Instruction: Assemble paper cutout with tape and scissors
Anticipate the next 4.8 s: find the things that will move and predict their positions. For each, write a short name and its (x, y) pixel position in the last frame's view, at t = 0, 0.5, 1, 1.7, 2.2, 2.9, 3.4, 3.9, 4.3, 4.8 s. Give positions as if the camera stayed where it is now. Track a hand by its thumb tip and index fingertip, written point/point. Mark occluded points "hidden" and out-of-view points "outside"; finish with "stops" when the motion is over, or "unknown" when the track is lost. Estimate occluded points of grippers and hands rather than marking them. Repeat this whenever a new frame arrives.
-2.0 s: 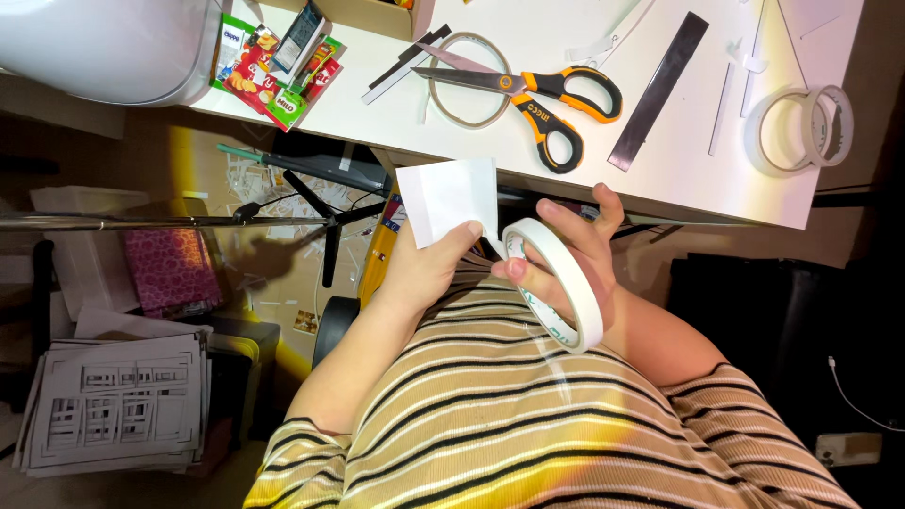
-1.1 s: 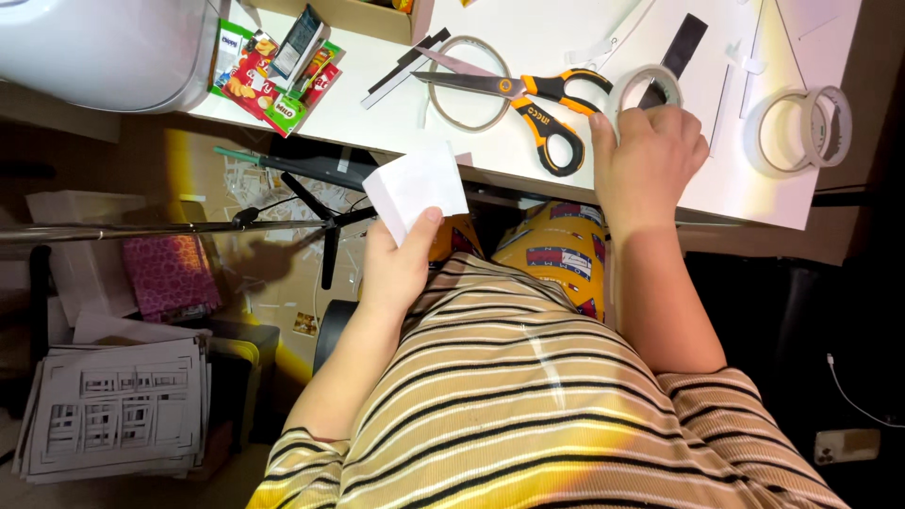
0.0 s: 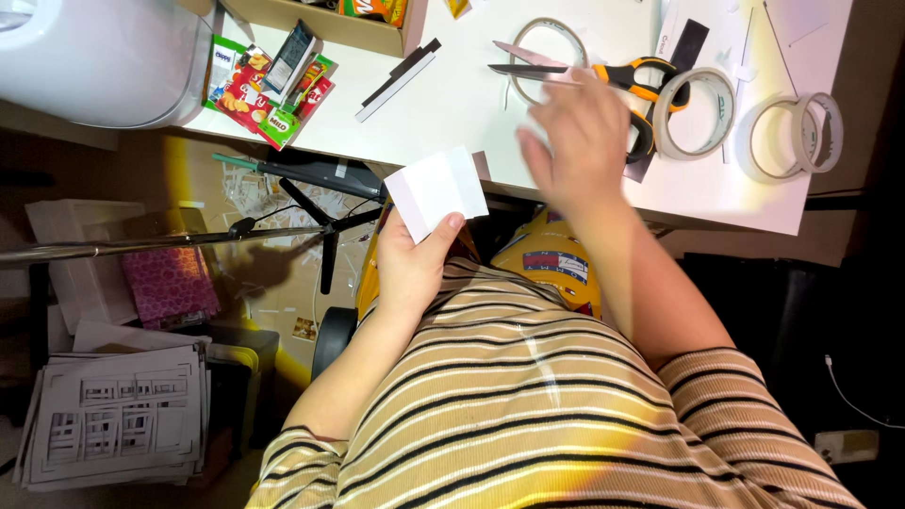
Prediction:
white folded paper cutout: (436, 191) (446, 191) (449, 194) (461, 141) (459, 148) (487, 153) (468, 134) (459, 140) (450, 139) (448, 136)
orange and black scissors: (600, 81) (600, 81) (600, 81) (600, 81) (600, 81) (594, 79) (574, 91) (615, 74) (609, 81) (609, 81)
wide black magnetic strip: (673, 85) (673, 85) (673, 85) (673, 85) (673, 85) (673, 85) (673, 85) (673, 85) (696, 93) (631, 132)
left hand: (455, 216)/(439, 197) (456, 205)/(457, 217) (436, 208)/(451, 230) (472, 215)/(464, 168) (464, 214)/(472, 175) (488, 230)/(499, 195) (491, 219)/(495, 193) (492, 222)/(503, 189) (496, 221)/(506, 177) (523, 231)/(542, 199)
right hand: (525, 127)/(534, 114) (472, 194)/(485, 225) (453, 212)/(466, 214) (487, 154)/(513, 166) (489, 167)/(486, 149) (596, 114)/(604, 80) (564, 107)/(569, 71) (610, 92)/(614, 57) (608, 156)/(633, 146) (579, 162)/(577, 147)

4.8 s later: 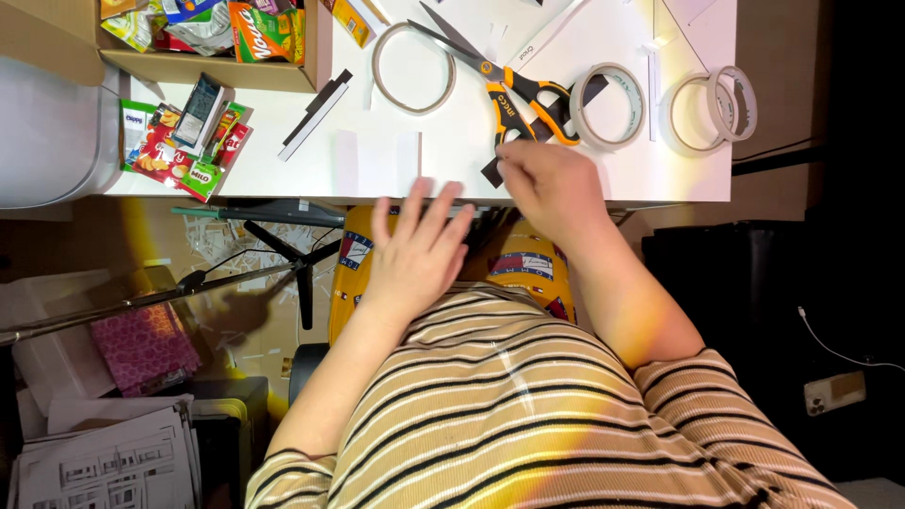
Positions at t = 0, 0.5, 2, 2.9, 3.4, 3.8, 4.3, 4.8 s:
orange and black scissors: (508, 85) (502, 93) (560, 87) (460, 252) (450, 251) stops
wide black magnetic strip: (546, 129) (537, 137) (485, 165) (478, 136) (475, 140) (486, 157) stops
left hand: (464, 239)/(474, 206) (499, 215)/(501, 182) (453, 207)/(452, 183) (419, 191)/(411, 160) (413, 202)/(399, 170) (417, 205)/(411, 191) (419, 202)/(413, 187) (416, 195)/(415, 190)
right hand: (504, 165)/(499, 151) (527, 144)/(524, 99) (528, 136)/(559, 74) (472, 304)/(448, 253) (464, 302)/(440, 263) (458, 303)/(437, 265) (453, 302)/(445, 282) (454, 303)/(440, 272)

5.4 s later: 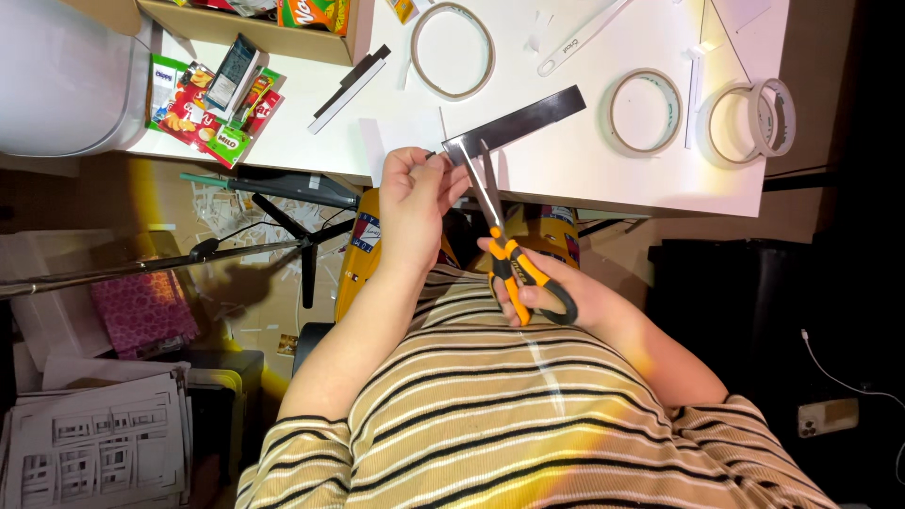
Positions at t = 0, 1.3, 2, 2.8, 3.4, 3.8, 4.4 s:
orange and black scissors: (499, 240) (488, 229) (491, 228) (531, 131) (541, 81) stops
wide black magnetic strip: (515, 124) (536, 145) (536, 144) (523, 146) (516, 138) stops
small black magnet piece: (431, 156) (446, 177) (446, 180) (443, 170) (466, 170) (460, 175) (462, 189)
left hand: (432, 161)/(428, 158) (462, 176)/(452, 174) (463, 175)/(455, 172) (456, 170)/(445, 165) (463, 172)/(452, 169) (454, 175)/(449, 170) (458, 191)/(465, 175)
right hand: (515, 293)/(496, 285) (489, 278)/(480, 259) (489, 275)/(488, 271) (545, 201)/(548, 145) (515, 168)/(515, 138) (503, 153)/(500, 149) (471, 186)/(469, 168)

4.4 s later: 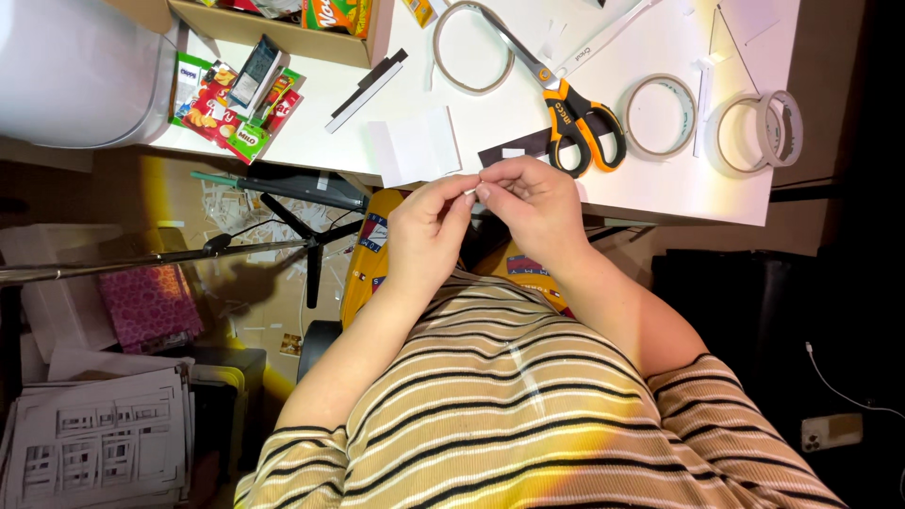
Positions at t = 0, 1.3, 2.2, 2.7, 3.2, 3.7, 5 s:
left hand: (469, 194)/(477, 179) (453, 209)/(435, 149) (455, 204)/(449, 148) (458, 207)/(458, 161) (454, 211)/(445, 161) (452, 204)/(418, 143) (458, 211)/(443, 169)
right hand: (482, 189)/(480, 172) (473, 190)/(471, 186) (471, 187)/(473, 189) (472, 190)/(474, 186) (473, 193)/(472, 187) (470, 193)/(467, 183) (482, 193)/(472, 190)

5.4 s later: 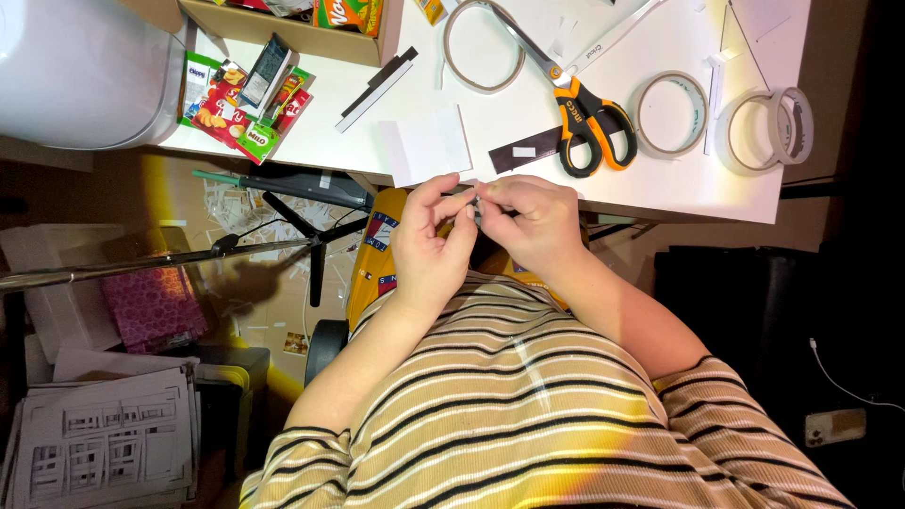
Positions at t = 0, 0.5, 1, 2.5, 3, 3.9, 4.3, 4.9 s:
small black magnet piece: (477, 209) (476, 209) (464, 198) (448, 189) (433, 194) (490, 196) (482, 195) (446, 188)
left hand: (465, 211)/(452, 176) (467, 215)/(451, 176) (459, 210)/(442, 185) (437, 200)/(415, 178) (424, 199)/(426, 187) (466, 212)/(479, 190) (458, 211)/(471, 189) (445, 199)/(448, 174)
right hand: (483, 198)/(478, 193) (491, 195)/(485, 195) (469, 194)/(467, 183) (530, 161)/(529, 167) (558, 157)/(540, 151) (507, 191)/(503, 189) (492, 178)/(489, 176) (458, 192)/(450, 182)

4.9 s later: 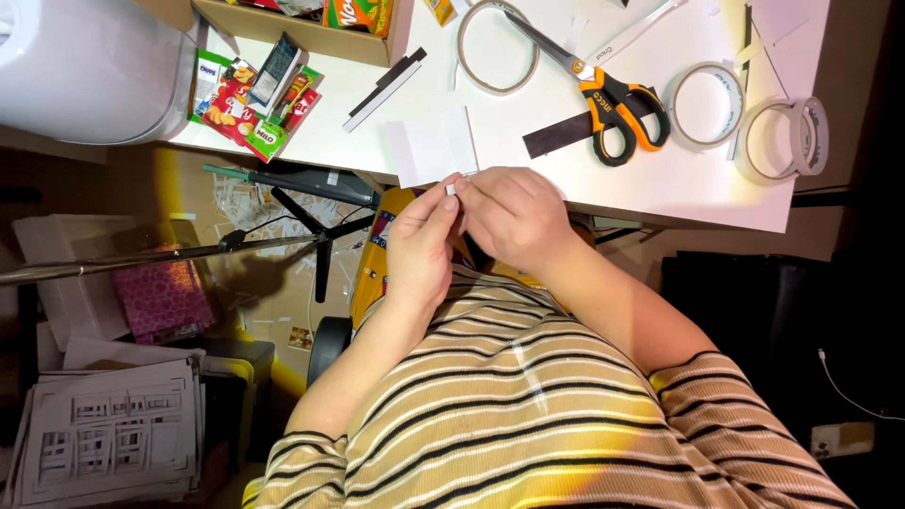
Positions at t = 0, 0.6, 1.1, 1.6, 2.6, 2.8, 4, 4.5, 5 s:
left hand: (451, 200)/(454, 175) (437, 199)/(447, 179) (421, 205)/(449, 181) (451, 209)/(453, 186) (450, 206)/(454, 186) (448, 209)/(453, 188) (448, 206)/(453, 185) (448, 198)/(452, 182) (450, 196)/(451, 184)

